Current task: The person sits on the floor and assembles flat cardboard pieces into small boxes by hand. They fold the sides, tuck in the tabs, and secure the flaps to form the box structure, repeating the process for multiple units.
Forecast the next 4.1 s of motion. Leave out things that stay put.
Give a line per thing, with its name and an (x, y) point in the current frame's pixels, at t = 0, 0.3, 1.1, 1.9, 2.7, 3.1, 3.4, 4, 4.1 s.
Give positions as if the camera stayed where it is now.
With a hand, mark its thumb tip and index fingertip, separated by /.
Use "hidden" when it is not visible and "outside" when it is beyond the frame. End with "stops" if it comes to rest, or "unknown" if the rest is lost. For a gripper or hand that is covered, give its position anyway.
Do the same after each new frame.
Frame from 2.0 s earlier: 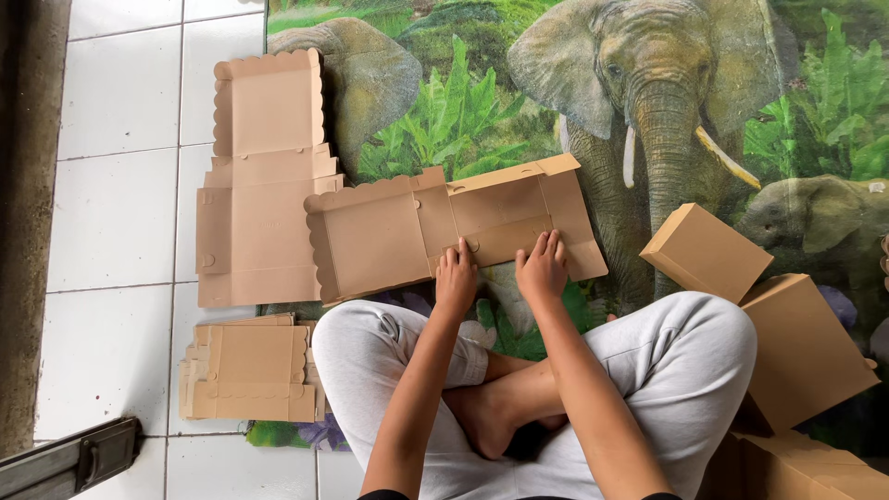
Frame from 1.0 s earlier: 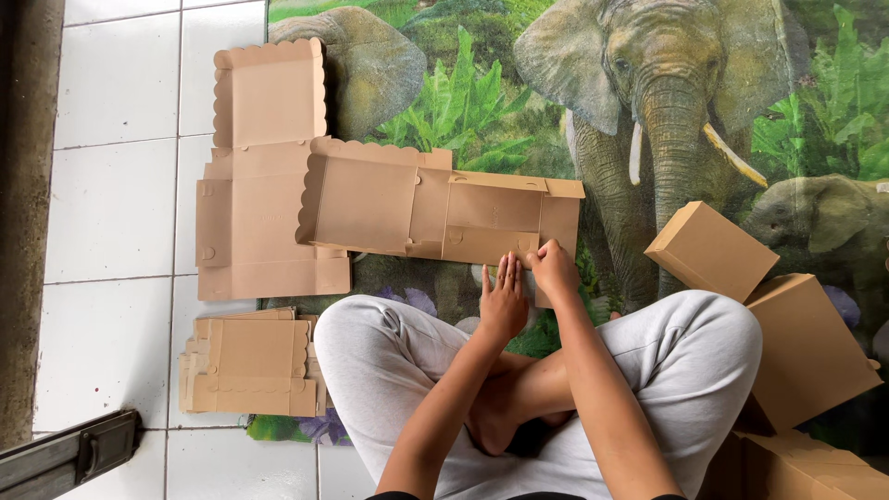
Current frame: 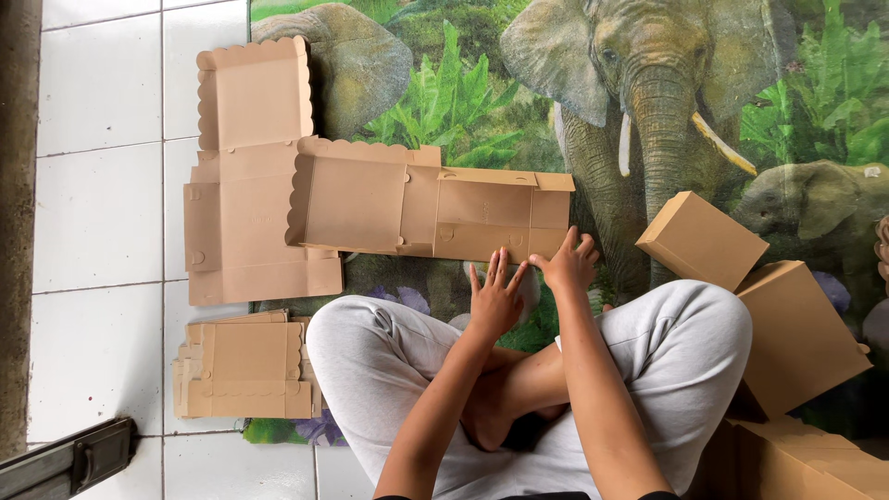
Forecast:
brown cardboard box blank with scalloped lid: (431, 203) (431, 202) (429, 203) (428, 203) (424, 210) (444, 186) (448, 185) (454, 169) (456, 169)
left hand: (520, 301)/(526, 262) (520, 302)/(526, 262) (520, 302)/(526, 263) (520, 302)/(526, 263) (510, 262)/(480, 255) (488, 275)/(464, 257) (498, 262)/(456, 251) (444, 274)/(417, 232) (460, 278)/(448, 226)
right hand: (532, 257)/(575, 229) (539, 265)/(572, 230) (543, 264)/(574, 217) (544, 263)/(572, 217) (522, 268)/(523, 266) (499, 302)/(496, 301) (494, 306)/(496, 302) (506, 267)/(502, 245) (515, 255)/(517, 225)

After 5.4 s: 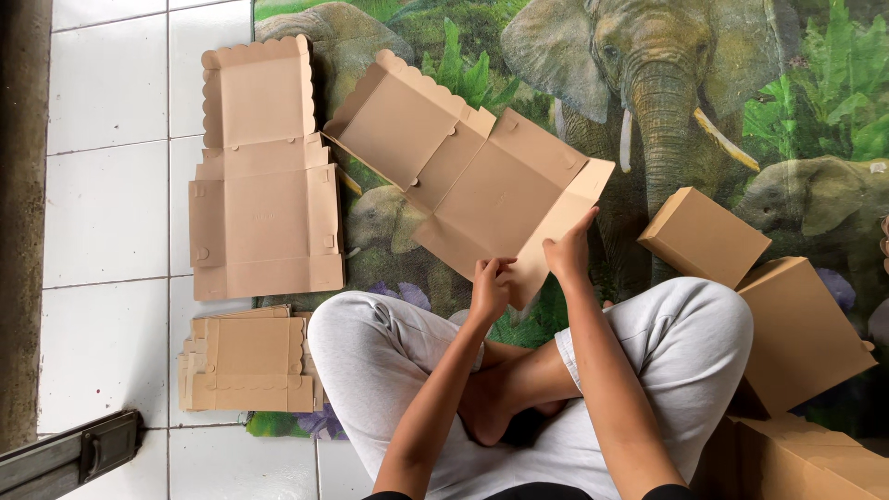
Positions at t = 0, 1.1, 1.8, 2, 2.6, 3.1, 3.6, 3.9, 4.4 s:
brown cardboard box blank with scalloped lid: (458, 175) (469, 196) (463, 214) (464, 212) (460, 213) (457, 213) (456, 211) (456, 212) (454, 219)
left hand: (506, 281)/(513, 262) (474, 250)/(476, 251) (492, 268)/(494, 226) (542, 248)/(532, 201) (527, 181)/(525, 155) (513, 259)/(485, 227) (516, 271)/(484, 234) (517, 270)/(488, 226) (484, 193)/(468, 165)
right hand: (551, 241)/(596, 206) (580, 234)/(592, 202) (590, 258)/(597, 230) (582, 266)/(589, 241) (543, 237)/(553, 209) (532, 202)/(552, 176) (513, 211)/(552, 188) (520, 190)/(549, 158) (523, 186)/(546, 155)

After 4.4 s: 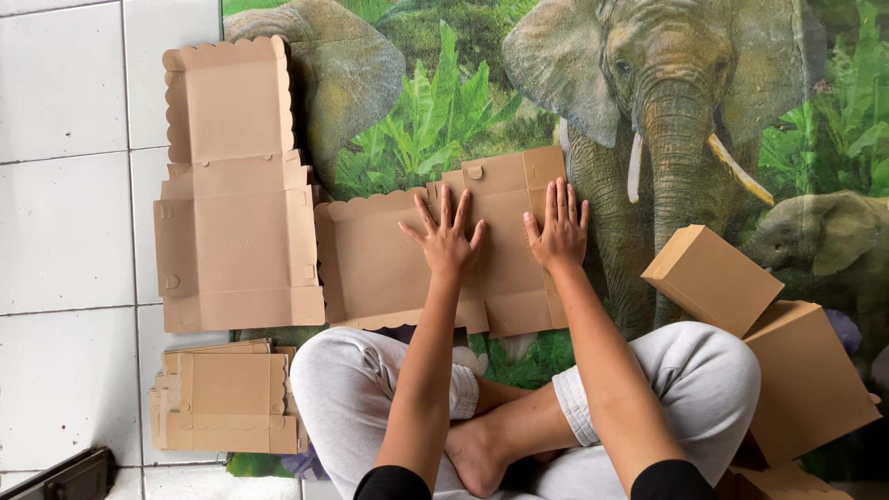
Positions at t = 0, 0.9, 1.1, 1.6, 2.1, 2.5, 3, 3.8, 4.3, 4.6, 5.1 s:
brown cardboard box blank with scalloped lid: (450, 250) (455, 253) (459, 254) (468, 260) (458, 257) (452, 260) stops
left hand: (483, 223)/(467, 192) (469, 273)/(452, 245) (478, 278)/(461, 248) (507, 290)/(509, 265) (442, 261)/(444, 272) (448, 269)/(424, 249) (453, 245)/(433, 219) (466, 271)/(442, 242) (474, 265)/(462, 234) (472, 244)/(456, 212) (474, 273)/(442, 250)
right hand: (526, 217)/(552, 183) (549, 257)/(588, 233) (566, 255)/(582, 248) (524, 286)/(522, 275) (455, 308)/(462, 271) (477, 279)/(499, 247) (474, 244)/(499, 208) (478, 269)/(506, 236) (479, 261)/(497, 229) (478, 241)/(498, 209) (475, 265)/(501, 232)

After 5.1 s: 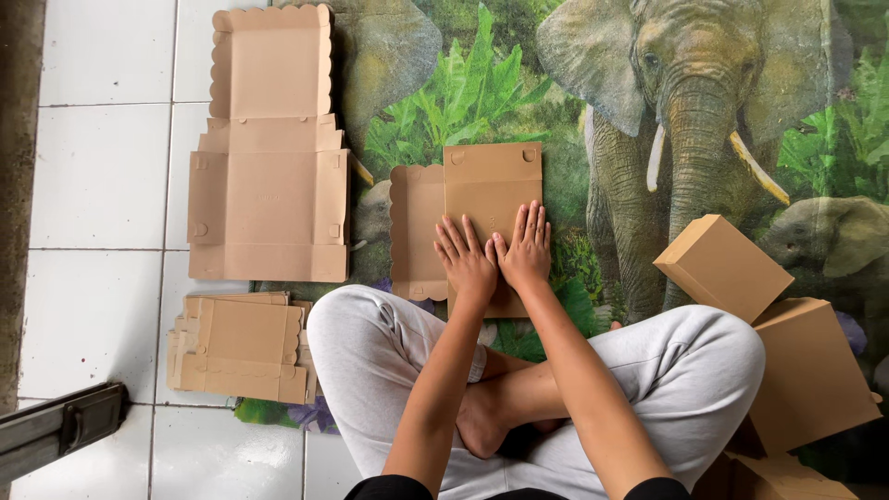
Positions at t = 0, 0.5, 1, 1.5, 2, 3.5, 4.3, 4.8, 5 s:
brown cardboard box blank with scalloped lid: (472, 228) (475, 226) (525, 227) (521, 224) (521, 221) (532, 147) (529, 147) (526, 152) (525, 157)
left hand: (493, 243)/(464, 219) (479, 247)/(469, 236) (405, 253)/(386, 228) (423, 250)/(408, 216) (425, 206)/(403, 176) (467, 255)/(473, 255) (463, 264)/(436, 240) (463, 273)/(464, 227) (459, 283)/(460, 229)
right hand: (495, 235)/(523, 206) (487, 272)/(527, 255) (627, 257)/(645, 244) (620, 255)/(643, 239) (619, 255)/(643, 239) (603, 235)/(607, 226) (569, 267)/(610, 248) (562, 277)/(565, 235) (570, 296)/(586, 232)

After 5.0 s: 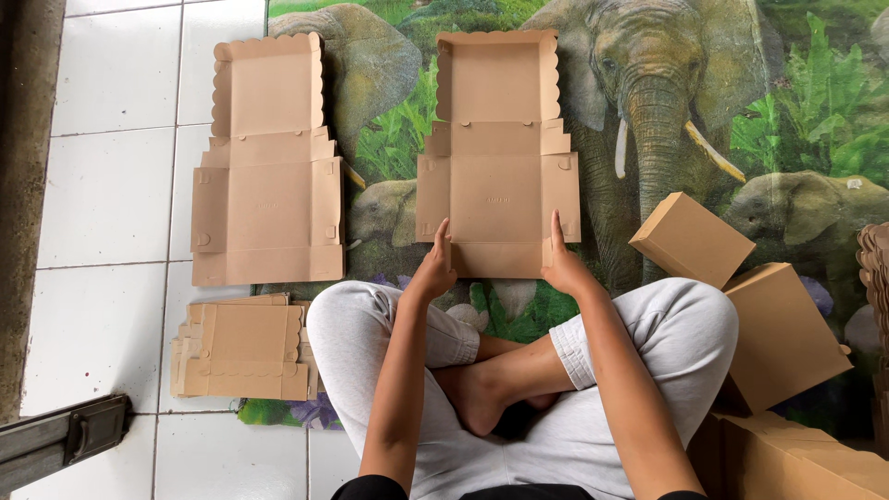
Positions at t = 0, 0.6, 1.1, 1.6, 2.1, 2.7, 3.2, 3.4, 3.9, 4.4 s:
brown cardboard box blank with scalloped lid: (497, 150) (499, 143) (499, 142) (472, 178) (467, 179) stops
left hand: (447, 273)/(445, 222) (452, 224)/(447, 217) (449, 225)/(426, 217) (422, 274)/(423, 276) (522, 280)/(515, 271) (513, 272)/(511, 275) (511, 269)/(511, 261) (515, 268)/(515, 258) (524, 267)/(522, 271) (439, 253)/(452, 236)
right hand: (548, 273)/(557, 212) (545, 226)/(554, 225) (547, 217)/(560, 219) (529, 260)/(531, 268) (521, 258)/(523, 273) (530, 271)/(530, 281) (525, 268)/(529, 281) (524, 267)/(523, 276) (531, 267)/(529, 270) (523, 253)/(525, 247)

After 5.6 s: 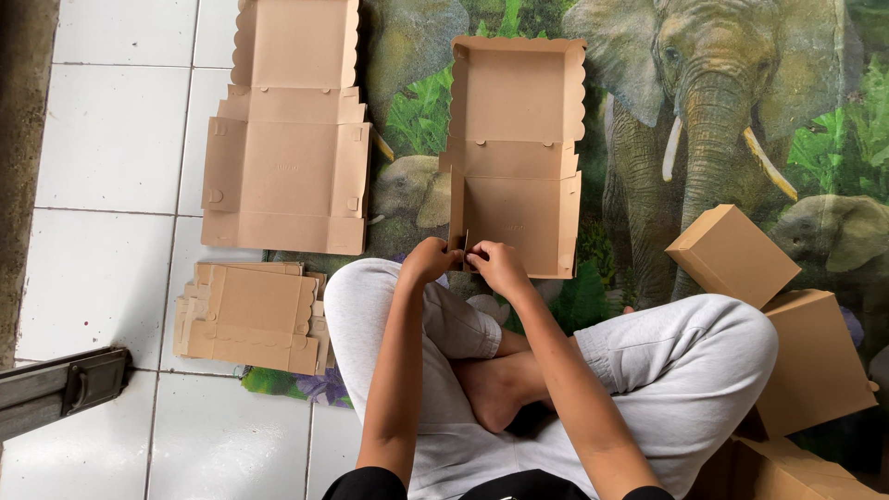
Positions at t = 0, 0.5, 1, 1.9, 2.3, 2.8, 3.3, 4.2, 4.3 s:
brown cardboard box blank with scalloped lid: (515, 161) (516, 157) (515, 163) (522, 172) (526, 167) (520, 175) (518, 190) stops
left hand: (459, 254)/(450, 257) (464, 249)/(462, 256) (468, 254)/(455, 244) (461, 191)/(439, 180) (466, 179)/(468, 171) (459, 185)/(458, 181) (465, 170)/(470, 179) (578, 209)/(564, 210) (569, 211)/(562, 215)
right hand: (469, 256)/(468, 253) (475, 253)/(473, 253) (475, 262)/(472, 263) (572, 206)/(588, 186) (576, 197)/(575, 184) (575, 197)/(569, 191) (584, 181)/(573, 186) (580, 195)/(565, 207) (572, 198)/(564, 204)

